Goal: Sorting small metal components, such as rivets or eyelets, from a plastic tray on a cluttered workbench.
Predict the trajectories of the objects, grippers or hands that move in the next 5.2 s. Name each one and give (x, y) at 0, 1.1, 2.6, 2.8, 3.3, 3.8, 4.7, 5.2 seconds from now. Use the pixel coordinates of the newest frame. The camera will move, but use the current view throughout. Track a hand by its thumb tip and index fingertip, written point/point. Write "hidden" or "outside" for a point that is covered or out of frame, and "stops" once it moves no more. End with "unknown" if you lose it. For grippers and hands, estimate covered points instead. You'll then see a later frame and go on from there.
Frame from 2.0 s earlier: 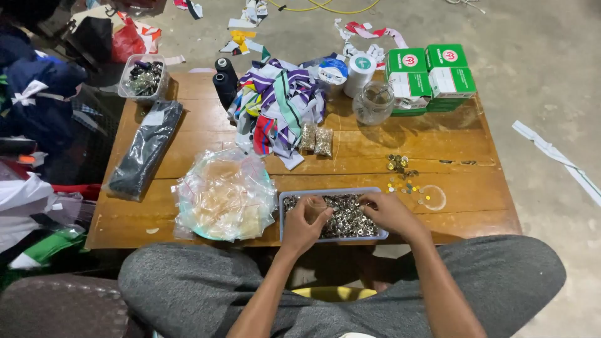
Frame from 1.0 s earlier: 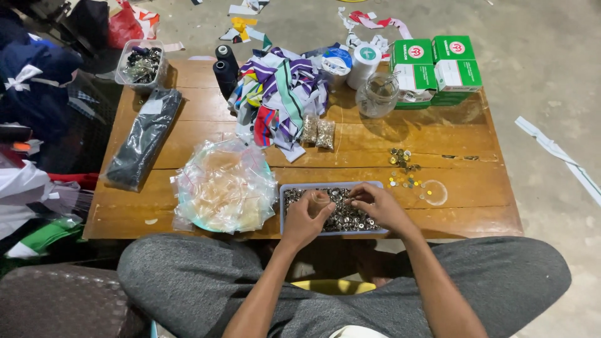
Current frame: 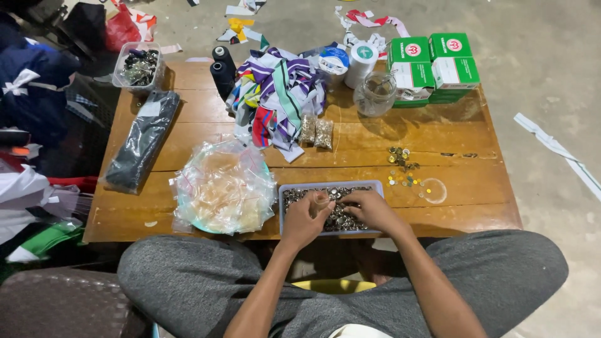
small clear plastic bag: (319, 202) (320, 206) (335, 203) (335, 194) (324, 191) (319, 199) (318, 198) (313, 202)
left hand: (334, 206)/(326, 203) (335, 209)/(326, 206) (349, 219)/(343, 201) (343, 209)/(335, 198) (339, 207)/(327, 189) (340, 208)/(327, 194) (332, 202)/(327, 197) (328, 205)/(322, 201)
right hand: (344, 209)/(339, 203) (352, 198)/(344, 194) (347, 197)/(343, 188) (369, 178)/(366, 168) (347, 220)/(344, 198) (355, 207)/(345, 196) (346, 198)/(342, 191) (351, 201)/(340, 191)

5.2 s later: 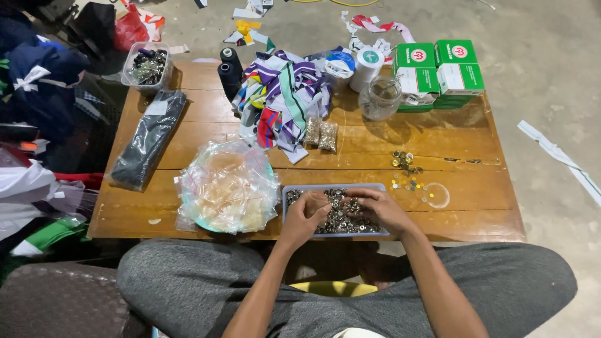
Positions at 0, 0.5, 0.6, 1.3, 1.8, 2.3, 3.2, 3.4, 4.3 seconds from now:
left hand: (331, 206)/(326, 202) (340, 205)/(334, 199) (338, 205)/(333, 200) (343, 204)/(337, 198) (341, 205)/(335, 200) (334, 206)/(329, 202) (336, 208)/(330, 203) (335, 206)/(330, 202) (340, 204)/(335, 199)
right hand: (355, 203)/(344, 192) (352, 196)/(343, 188) (355, 194)/(345, 186) (345, 200)/(348, 188) (349, 202)/(347, 191) (355, 205)/(353, 199) (353, 206)/(354, 202) (354, 200)/(352, 195) (345, 206)/(341, 201)

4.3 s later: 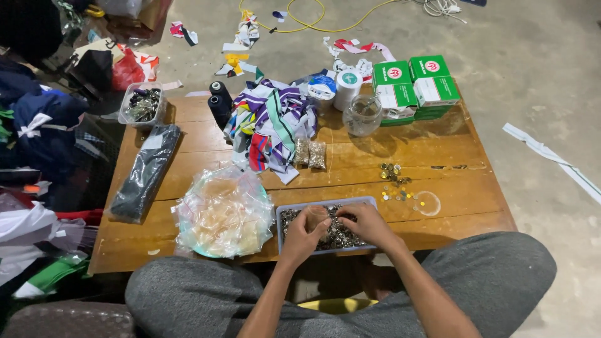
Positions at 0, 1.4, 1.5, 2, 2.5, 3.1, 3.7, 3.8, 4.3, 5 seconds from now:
small clear plastic bag: (316, 219) (331, 224) (329, 224) (329, 224) (315, 219) (316, 218) (317, 219) (316, 218) (329, 224) (323, 217)
left hand: (331, 219)/(326, 215) (335, 236)/(328, 224) (334, 236)/(326, 224) (337, 236)/(330, 224) (327, 227)/(320, 219) (328, 226)/(323, 216) (328, 226)/(322, 216) (328, 226)/(321, 217) (339, 234)/(332, 224) (335, 220)/(331, 219)
right hand: (338, 220)/(335, 217) (344, 207)/(338, 202) (347, 206)/(340, 204) (344, 213)/(342, 207) (340, 225)/(334, 218) (345, 223)/(338, 207) (341, 223)/(338, 209) (342, 223)/(339, 206) (340, 219)/(336, 208) (348, 212)/(344, 205)

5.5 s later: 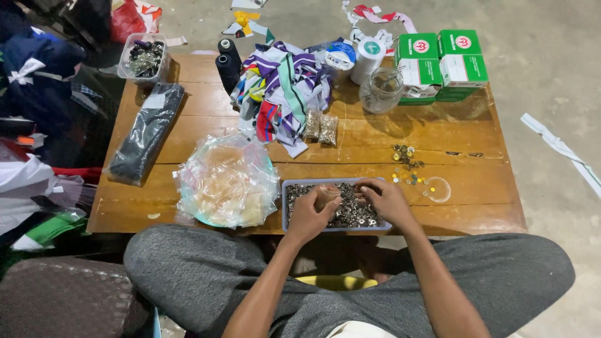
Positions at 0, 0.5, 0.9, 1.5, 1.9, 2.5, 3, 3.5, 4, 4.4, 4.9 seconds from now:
small clear plastic bag: (326, 196) (321, 197) (330, 195) (337, 206) (337, 204) (319, 186) (317, 189) (318, 193) (319, 190) (315, 193) (322, 188)
left hand: (344, 199)/(335, 202) (335, 200)/(327, 204) (343, 198)/(339, 200) (346, 217)/(339, 207) (348, 221)/(346, 203) (334, 196)/(323, 192) (335, 203)/(322, 193) (337, 202)/(326, 192) (330, 198)/(318, 200) (327, 200)/(314, 190) (331, 181)/(327, 185)
right hand: (359, 193)/(351, 186) (350, 200)/(350, 194) (350, 199)/(356, 196) (349, 199)/(343, 185) (351, 208)/(340, 186) (332, 205)/(330, 195) (352, 197)/(347, 189) (348, 201)/(342, 196) (347, 196)/(341, 187) (347, 199)/(344, 185) (357, 196)/(348, 189)

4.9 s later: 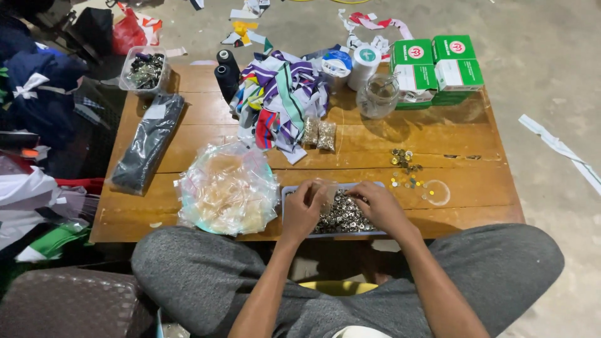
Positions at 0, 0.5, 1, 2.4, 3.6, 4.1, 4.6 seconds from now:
small clear plastic bag: (320, 193) (304, 200) (299, 190) (318, 191) (320, 198) (328, 204) (322, 206)
left hand: (329, 186)/(325, 190) (321, 201)/(306, 196) (311, 186)/(309, 180) (329, 191)/(322, 185) (331, 195)/(328, 188) (341, 204)/(337, 196) (337, 208)/(332, 203)
right hand: (356, 200)/(346, 193) (365, 203)/(354, 195) (324, 214)/(317, 207) (336, 207)/(331, 197) (341, 197)/(341, 193) (335, 202)/(334, 203) (347, 201)/(344, 198)

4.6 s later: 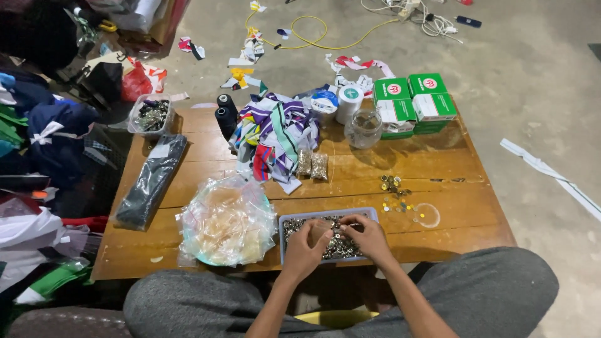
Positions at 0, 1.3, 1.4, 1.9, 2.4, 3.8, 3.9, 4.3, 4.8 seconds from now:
small clear plastic bag: (318, 231) (301, 222) (300, 222) (299, 221) (302, 221) (312, 226) (314, 224) (321, 230) (325, 229)
left hand: (332, 232)/(328, 228) (309, 217)/(305, 214) (309, 218)/(305, 214) (309, 217)/(305, 213) (311, 217)/(307, 214) (324, 224)/(320, 218) (326, 223)/(323, 215) (332, 234)/(326, 225) (333, 232)/(328, 222)
right hand: (342, 226)/(340, 224) (326, 245)/(312, 231) (322, 244)/(317, 234) (322, 220)/(314, 218) (340, 220)/(325, 213) (339, 230)/(335, 226) (339, 230)/(336, 227) (339, 230)/(339, 228) (343, 220)/(335, 215)

